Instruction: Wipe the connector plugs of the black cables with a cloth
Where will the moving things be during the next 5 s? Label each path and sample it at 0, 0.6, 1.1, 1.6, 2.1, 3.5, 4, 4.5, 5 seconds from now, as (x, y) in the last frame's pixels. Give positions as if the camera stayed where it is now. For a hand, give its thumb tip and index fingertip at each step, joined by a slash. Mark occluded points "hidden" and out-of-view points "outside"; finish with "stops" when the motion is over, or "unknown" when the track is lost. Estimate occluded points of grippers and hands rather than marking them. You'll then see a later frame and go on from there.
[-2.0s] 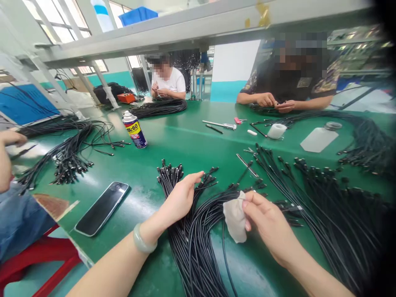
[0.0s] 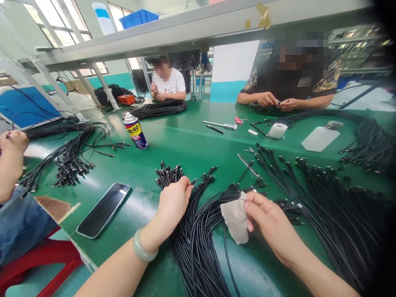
white wiping cloth: (235, 219) (235, 220) (232, 226) (232, 229) (235, 229) (239, 230) (240, 233) (238, 223) (233, 225)
black cable with metal plug: (194, 182) (207, 188) (225, 203) (228, 209) (229, 210) (230, 210) (228, 207) (227, 207) (227, 210)
left hand: (190, 187)/(189, 189) (203, 192)/(203, 193) (221, 207)/(224, 205) (224, 213)/(228, 212) (225, 213)/(228, 212) (226, 213)/(229, 212) (224, 210)/(226, 207) (223, 206)/(227, 209) (225, 210)/(229, 214)
right hand: (240, 199)/(244, 213) (238, 199)/(242, 213) (235, 202)/(242, 216) (230, 209)/(239, 218) (235, 208)/(239, 219) (232, 206)/(242, 217) (233, 217)/(243, 221) (240, 205)/(247, 216) (233, 212)/(240, 220)

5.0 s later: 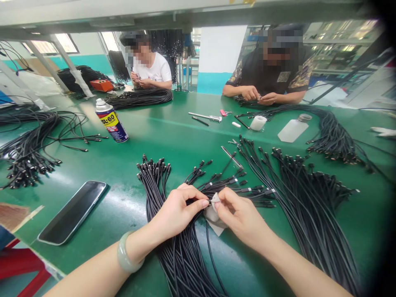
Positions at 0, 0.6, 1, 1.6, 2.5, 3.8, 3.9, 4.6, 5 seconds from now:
black cable with metal plug: (209, 201) (208, 200) (204, 192) (204, 199) hidden hidden hidden hidden hidden
small bunch of black cables with metal plugs: hidden hidden hidden hidden (165, 169) (198, 185) (200, 189) (203, 192) (203, 195)
left hand: (207, 201)/(211, 205) (206, 199)/(208, 201) (205, 192)/(203, 200) (201, 199)/(202, 197) (168, 174)/(167, 174) (202, 195)/(196, 189) (203, 197)/(197, 192) (205, 203)/(199, 195) (206, 206)/(200, 193)
right hand: (215, 202)/(221, 210) (213, 207)/(220, 212) (213, 205)/(221, 210) (216, 201)/(223, 207) (218, 196)/(227, 207) (217, 199)/(223, 208) (216, 199)/(222, 208) (216, 195)/(218, 206) (214, 198)/(215, 203)

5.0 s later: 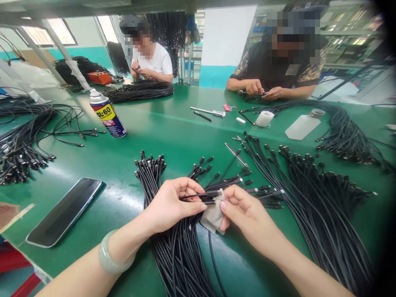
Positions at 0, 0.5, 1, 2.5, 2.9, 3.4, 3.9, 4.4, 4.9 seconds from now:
white wiping cloth: (213, 215) (216, 223) (215, 221) (213, 216) (215, 216) (239, 188) (260, 246) (220, 251) (215, 244)
small bunch of black cables with metal plugs: (206, 196) (208, 196) (208, 196) (209, 200) (211, 198) (199, 188) (203, 203) (201, 208) (200, 207)
left hand: (209, 209)/(203, 195) (211, 209)/(204, 192) (208, 207)/(200, 187) (215, 209)/(206, 208) (215, 206)/(208, 206) (201, 195)/(197, 195) (203, 217)/(198, 208) (203, 224)/(194, 208) (205, 223)/(194, 209)
right hand: (218, 200)/(219, 206) (218, 201)/(228, 208) (221, 196)/(227, 207) (220, 206)/(220, 214) (220, 206)/(222, 216) (252, 184)/(249, 185) (265, 222)/(269, 248) (217, 215)/(219, 233) (211, 215)/(218, 232)

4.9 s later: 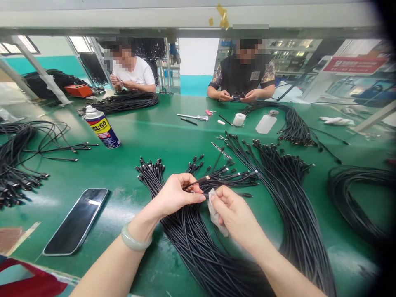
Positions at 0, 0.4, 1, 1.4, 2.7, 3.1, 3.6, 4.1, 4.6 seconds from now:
white wiping cloth: (216, 213) (213, 213) (218, 213) (216, 213) (219, 203) (214, 203) (220, 199) (219, 196) (223, 191)
small bunch of black cables with metal plugs: (202, 190) (202, 190) (203, 190) (205, 192) (213, 189) (213, 188) (215, 191) (211, 185) (212, 185)
left hand: (207, 199)/(197, 193) (207, 199)/(198, 193) (208, 198)/(196, 191) (210, 198)/(200, 193) (212, 193)/(215, 190) (212, 191)/(214, 190) (214, 192)/(215, 190) (210, 189)/(211, 186) (211, 188)/(213, 191)
right hand: (210, 194)/(217, 205) (210, 196)/(216, 204) (215, 192)/(220, 203) (213, 195)/(220, 203) (218, 188)/(221, 197) (218, 187)/(219, 193) (224, 181)/(226, 188) (226, 181)/(225, 185) (230, 180)/(229, 184)

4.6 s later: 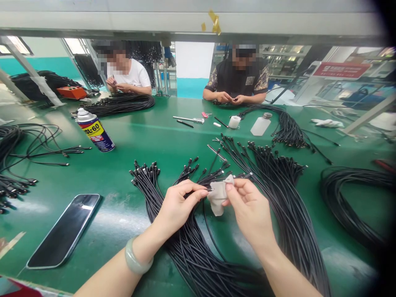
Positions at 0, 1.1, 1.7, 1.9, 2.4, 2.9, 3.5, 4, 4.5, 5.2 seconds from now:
white wiping cloth: (218, 195) (215, 204) (209, 206) (209, 206) (209, 205) (210, 211) (212, 218) (223, 201) (211, 210) (210, 214)
small bunch of black cables with metal plugs: (207, 189) (207, 191) (209, 191) (209, 191) (211, 194) (212, 194) (211, 193) (211, 194) stops
left hand: (206, 192)/(208, 194) (207, 192)/(207, 197) (209, 192)/(209, 200) (208, 193)/(209, 200) (211, 197)/(211, 203) (211, 196)/(211, 203) (209, 193)/(208, 202) (210, 195)/(210, 198) (210, 196)/(211, 203) (213, 199)/(212, 201)
right hand: (224, 184)/(224, 187) (220, 188)/(218, 191) (220, 186)/(219, 191) (219, 187)/(218, 191) (215, 192)/(218, 197) (216, 191)/(219, 197) (218, 191)/(221, 197) (229, 185)/(224, 185) (218, 195)/(218, 197) (217, 194)/(218, 198)

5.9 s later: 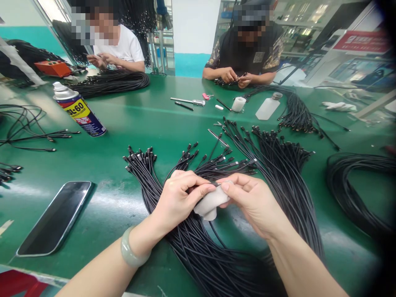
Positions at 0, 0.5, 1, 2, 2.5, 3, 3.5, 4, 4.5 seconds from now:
right hand: (220, 183)/(219, 186) (218, 183)/(222, 190) (218, 183)/(221, 190) (218, 183)/(224, 192) (219, 184)/(223, 191) stops

